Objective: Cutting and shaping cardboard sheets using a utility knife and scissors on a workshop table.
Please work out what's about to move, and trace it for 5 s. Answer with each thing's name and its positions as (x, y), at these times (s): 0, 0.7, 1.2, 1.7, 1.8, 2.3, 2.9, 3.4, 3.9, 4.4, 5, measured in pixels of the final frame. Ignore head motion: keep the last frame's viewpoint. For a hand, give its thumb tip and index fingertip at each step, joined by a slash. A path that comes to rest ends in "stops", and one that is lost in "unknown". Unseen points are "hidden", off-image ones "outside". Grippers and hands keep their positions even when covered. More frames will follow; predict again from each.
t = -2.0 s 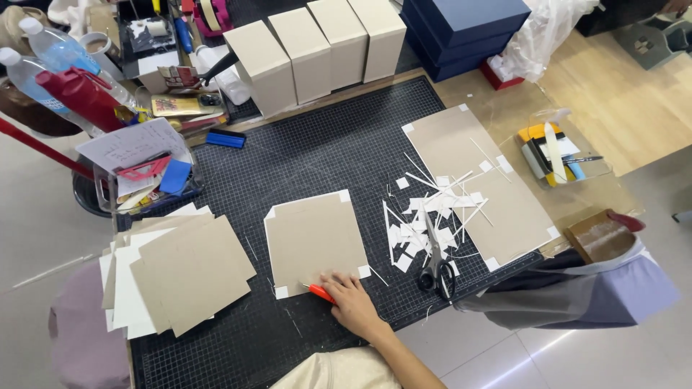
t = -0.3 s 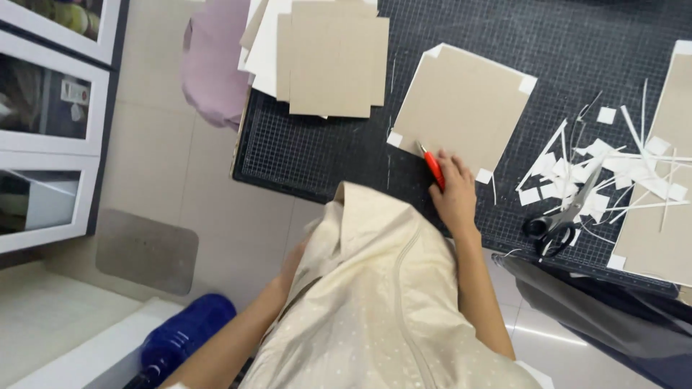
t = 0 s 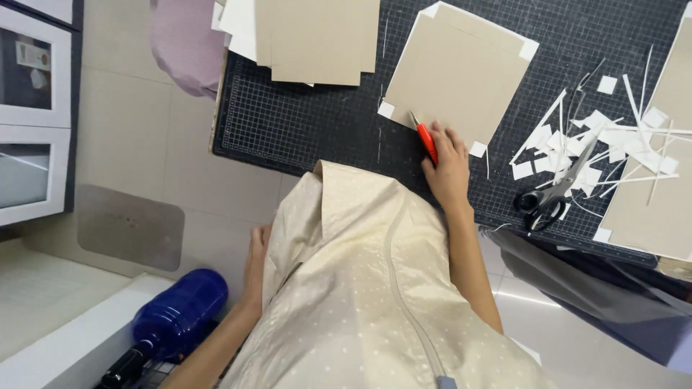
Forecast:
red utility knife: (426, 140) (502, 103) (479, 133) (480, 133) (480, 138) (484, 155) (447, 129) (450, 118) (498, 128) (514, 115) (517, 140)
cardboard sheet with white backing: (458, 79) (458, 79) (442, 58) (439, 71) (438, 72) (445, 69) (481, 73) (480, 73) (489, 42) (486, 48) (468, 61)
right hand: (425, 163)/(429, 132) (476, 115)/(506, 89) (472, 146)/(483, 122) (475, 147)/(483, 127) (474, 151)/(481, 133) (482, 157)/(495, 133) (442, 149)/(449, 121) (449, 147)/(448, 115) (494, 142)/(498, 115) (506, 136)/(514, 105) (508, 157)/(522, 129)

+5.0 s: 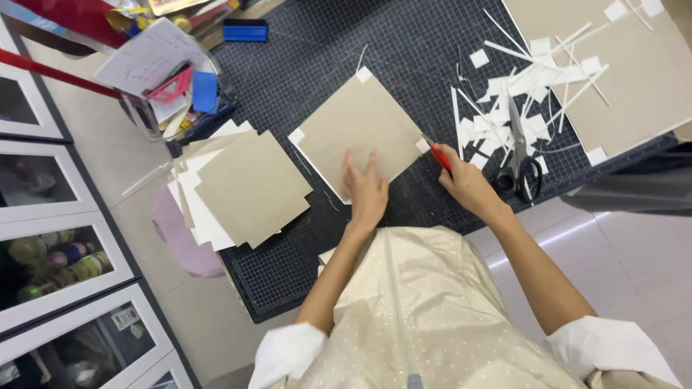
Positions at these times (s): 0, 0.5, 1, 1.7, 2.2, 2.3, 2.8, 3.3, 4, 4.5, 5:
red utility knife: (440, 157) (432, 153) (443, 172) (467, 150) (436, 138) (431, 138) (416, 140) (416, 152) (408, 182) (402, 179) (411, 187)
cardboard sheet with white backing: (360, 136) (362, 133) (359, 133) (356, 133) (359, 128) (359, 127) (359, 134) (364, 123) (375, 124) (379, 131) (379, 132)
small white square offcut: hidden (425, 143) (439, 159) (447, 149) stops
left hand: (385, 180)/(374, 152) (413, 155)/(405, 129) (412, 156)/(404, 130) (382, 174)/(376, 116) (363, 207)/(354, 156) (363, 206)/(354, 158) (365, 203)/(354, 163) (377, 188)/(365, 153) (391, 176)/(377, 136) (385, 177)/(376, 135) (383, 179)/(375, 135)
right hand: (445, 173)/(436, 147) (444, 174)/(431, 152) (458, 192)/(442, 171) (469, 160)/(470, 154) (430, 136)/(433, 122) (428, 135)/(426, 125) (410, 145)/(405, 132) (419, 161)/(410, 137) (414, 200)/(401, 176) (419, 200)/(400, 177) (432, 207)/(411, 186)

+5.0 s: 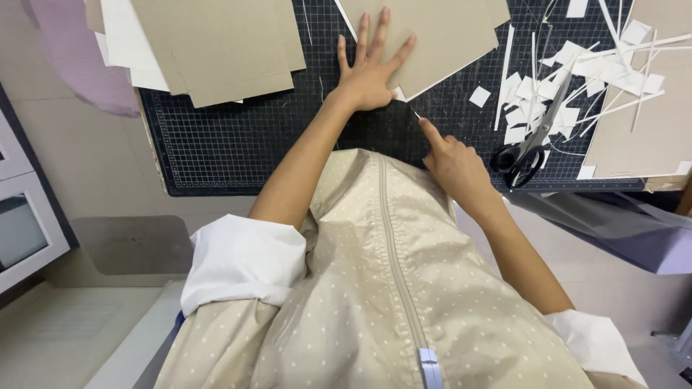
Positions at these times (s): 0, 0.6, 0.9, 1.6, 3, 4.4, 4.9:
red utility knife: (423, 122) (475, 80) (469, 83) (449, 122) (492, 126) outside (466, 10)
cardboard sheet with white backing: (422, 30) (419, 14) (394, 27) (375, 37) (374, 40) (376, 31) (376, 32)
small white square offcut: (480, 96) (480, 96) (480, 96) (480, 96) (495, 100) hidden hidden
left hand: (393, 95)/(415, 33) (372, 35)/outside (362, 108)/(354, 78) (419, 93)/(437, 46) (413, 93)/(438, 44) (431, 81)/(440, 13) (430, 83)/(440, 14)
right hand: (433, 155)/(423, 121) (471, 97)/(476, 64) (469, 85)/(475, 50) (444, 138)/(452, 107) (485, 139)/(495, 111) (467, 7)/(466, 18) (464, 28)/(466, 37)

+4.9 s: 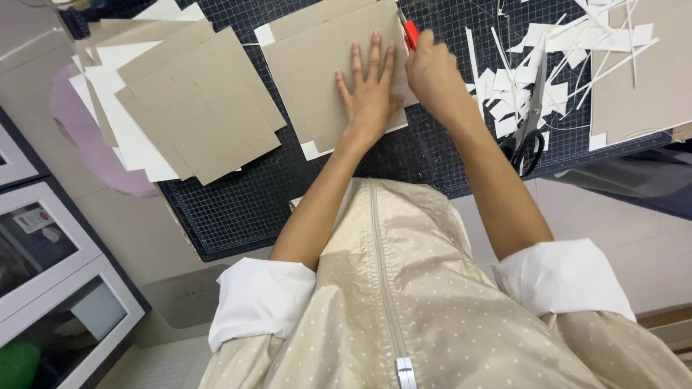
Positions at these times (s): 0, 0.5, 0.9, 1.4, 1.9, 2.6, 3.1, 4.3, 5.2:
red utility knife: (411, 33) (433, 132) (427, 90) (417, 53) (415, 56) (413, 57) (418, 111) (435, 50) (433, 94)
cardboard sheet with white backing: (337, 73) (337, 78) (339, 73) (336, 73) (336, 70) (337, 72) (335, 76) (341, 81) (357, 61)
left hand: (403, 101)/(390, 42) (408, 101)/(391, 41) (391, 116)/(369, 57) (352, 131)/(328, 85) (360, 127)/(329, 82) (395, 120)/(390, 68) (402, 118)/(392, 67) (319, 154)/(323, 104) (351, 141)/(341, 91)
right hand: (414, 50)/(420, 56) (437, 146)/(445, 155) (426, 105)/(437, 107) (419, 73)/(416, 39) (419, 76)/(412, 46) (415, 78)/(411, 50) (424, 130)/(416, 103) (432, 62)/(437, 35) (427, 102)/(444, 68)

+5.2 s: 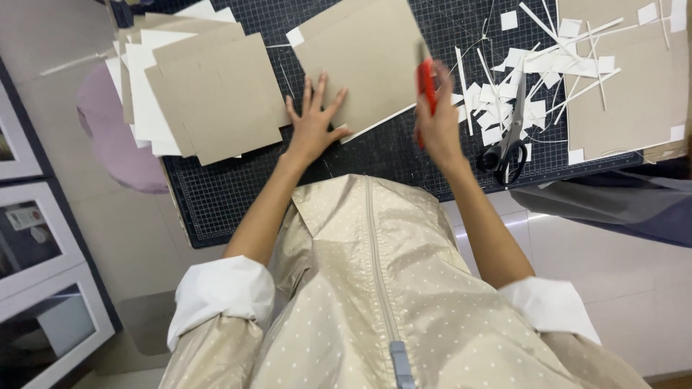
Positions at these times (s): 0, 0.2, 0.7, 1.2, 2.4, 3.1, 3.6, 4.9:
red utility knife: (426, 86) (394, 136) (391, 137) (395, 133) (444, 104) (434, 140) (427, 130) (417, 37)
cardboard sheet with white backing: (362, 63) (378, 60) (383, 62) (383, 67) (378, 49) (360, 80) (359, 85) (355, 80)
left hand: (351, 134)/(346, 88) (381, 121)/(369, 79) (379, 130)/(369, 77) (379, 130)/(370, 77) (337, 41)/(332, 28) (412, 117)/(408, 73) (406, 125)/(408, 76) (403, 97)/(411, 54)
right hand: (421, 95)/(436, 63) (399, 152)/(391, 124) (397, 155)/(388, 126) (398, 152)/(385, 125) (445, 117)/(438, 86) (435, 153)/(432, 129) (432, 145)/(427, 117) (416, 51)/(415, 27)

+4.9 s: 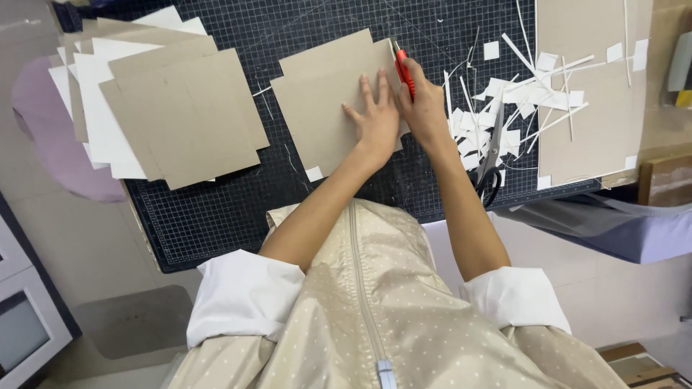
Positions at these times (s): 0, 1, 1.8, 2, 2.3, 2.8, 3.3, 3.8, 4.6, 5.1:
red utility knife: (404, 70) (415, 120) (411, 94) (409, 89) (409, 88) (417, 129) (414, 97) (409, 98) (414, 118) (427, 158)
cardboard sheet with white backing: (338, 103) (340, 113) (340, 113) (339, 113) (341, 113) (341, 115) (340, 113) (339, 114) (341, 117) (343, 118)
right hand: (402, 83)/(402, 60) (418, 130)/(409, 110) (410, 101)/(404, 83) (409, 97)/(402, 77) (407, 96)/(400, 77) (418, 142)/(409, 120) (414, 108)/(409, 86) (410, 109)/(405, 89) (415, 130)/(409, 108) (429, 171)/(423, 149)

